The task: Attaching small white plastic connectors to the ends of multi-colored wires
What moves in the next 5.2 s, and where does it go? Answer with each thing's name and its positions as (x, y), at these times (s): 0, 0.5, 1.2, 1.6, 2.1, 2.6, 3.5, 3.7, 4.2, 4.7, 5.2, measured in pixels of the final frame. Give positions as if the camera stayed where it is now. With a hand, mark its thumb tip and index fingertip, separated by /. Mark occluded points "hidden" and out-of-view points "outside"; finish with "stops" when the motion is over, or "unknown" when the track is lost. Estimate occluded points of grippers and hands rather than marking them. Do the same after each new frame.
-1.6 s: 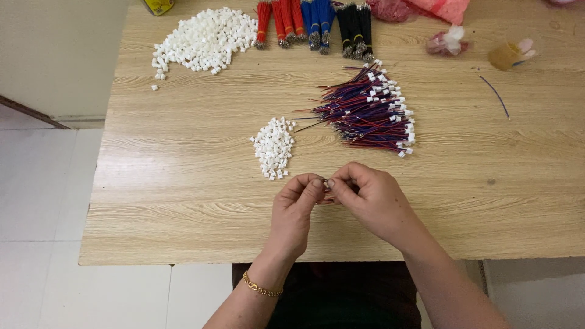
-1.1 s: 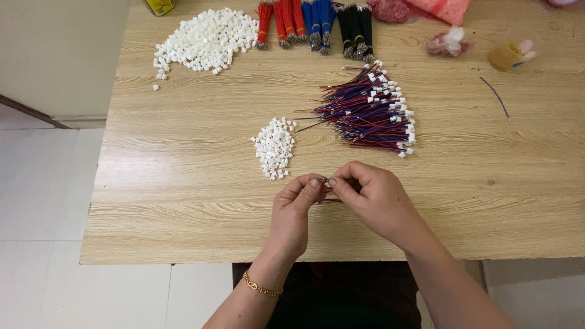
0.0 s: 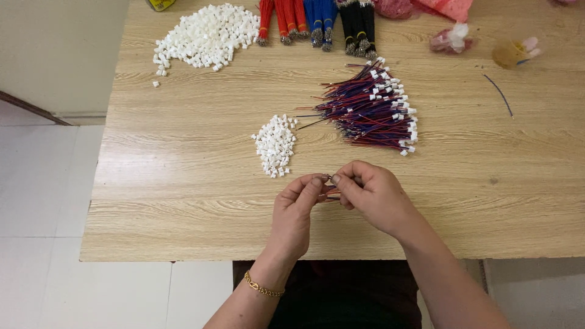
red, blue and black wire set: (330, 178) (328, 180) (329, 179) (329, 178) (329, 180) (328, 182) (332, 169) (335, 164) (339, 166) (335, 176) (330, 177)
small white connector: hidden hidden hidden hidden hidden hidden hidden hidden (320, 158) (324, 172) (320, 175)
left hand: (319, 180)/(325, 176) (323, 179)/(325, 176) (321, 181)/(325, 176) (319, 179)/(325, 177) (317, 179)/(325, 175) (318, 178)/(322, 176) (254, 137)/(254, 132) (252, 139)/(248, 136) (313, 159)/(321, 150) (317, 171)/(326, 163) (312, 173)/(322, 166)
right hand: (338, 180)/(336, 186) (335, 182)/(334, 185) (336, 180)/(335, 181) (337, 176)/(333, 180) (335, 181)/(335, 183) (331, 182)/(331, 183) (337, 172)/(334, 174) (340, 168)/(337, 170) (340, 171)/(341, 173) (342, 180)/(342, 184) (335, 182)/(337, 184)

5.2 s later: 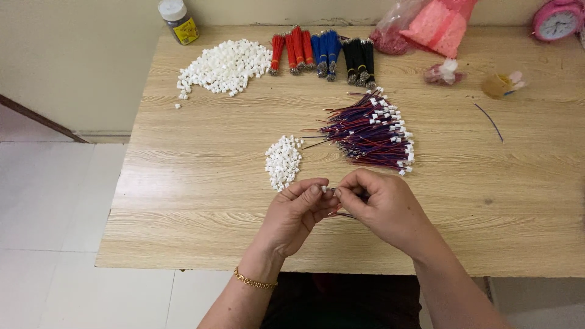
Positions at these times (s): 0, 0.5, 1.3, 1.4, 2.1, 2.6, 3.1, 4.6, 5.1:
red, blue and black wire set: (334, 190) (335, 191) (335, 191) (335, 191) (334, 193) (335, 192) (334, 183) (346, 190) (347, 191)
left hand: (317, 187)/(326, 181) (319, 190)/(327, 183) (322, 187)/(328, 182) (322, 188)/(327, 182) (328, 194)/(330, 186) (332, 191)/(334, 187) (315, 178)/(321, 176) (318, 185)/(322, 179) (320, 187)/(324, 181)
right hand: (338, 194)/(339, 196) (339, 194)/(342, 198) (339, 194)/(338, 195) (341, 192)/(337, 195) (340, 194)/(338, 195) (337, 193)/(336, 195) (338, 180)/(333, 180) (336, 185)/(340, 190) (336, 185)/(343, 192)

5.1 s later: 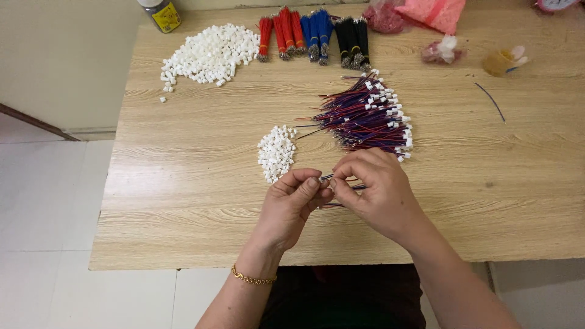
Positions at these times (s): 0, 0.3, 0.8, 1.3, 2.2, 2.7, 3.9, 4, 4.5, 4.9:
small white connector: (321, 180) (322, 180) (321, 181) hidden hidden hidden hidden hidden hidden (312, 191)
red, blue and black wire set: hidden hidden hidden hidden hidden hidden (352, 154) (355, 161) (344, 177) (351, 169)
left hand: (315, 180)/(319, 174) (317, 180)/(320, 175) (322, 185)/(322, 179) (309, 189)/(312, 180) (316, 192)/(318, 184) (311, 193)/(315, 186) (327, 175)/(321, 145) (333, 179)/(328, 146) (335, 188)/(344, 178) (310, 184)/(313, 184)
right hand: (331, 178)/(339, 186) (332, 177)/(340, 186) (338, 178)/(340, 177) (404, 130)/(404, 124) (339, 121)/(347, 117) (332, 118)/(341, 116) (357, 157)/(357, 145) (360, 165)/(357, 154) (346, 181)/(346, 168) (390, 160)/(392, 148)

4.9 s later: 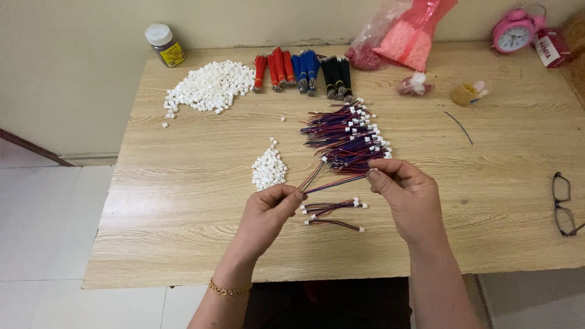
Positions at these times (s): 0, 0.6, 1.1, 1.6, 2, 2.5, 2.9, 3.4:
red, blue and black wire set: (336, 183) (319, 203) (316, 202) (317, 204) (322, 196) (329, 190) (329, 188) (319, 204)
left hand: (300, 197)/(304, 197) (313, 204)/(316, 206) (314, 204)/(312, 203) (316, 207)/(315, 207) (280, 190)/(279, 180) (287, 169)/(283, 169) (293, 171)/(290, 167) (305, 202)/(304, 193)
right hand: (370, 173)/(372, 164) (322, 199)/(321, 203) (321, 199)/(319, 204) (323, 198)/(316, 202) (326, 196)/(325, 195) (333, 193)/(330, 192) (333, 192)/(330, 192) (321, 206)/(323, 208)

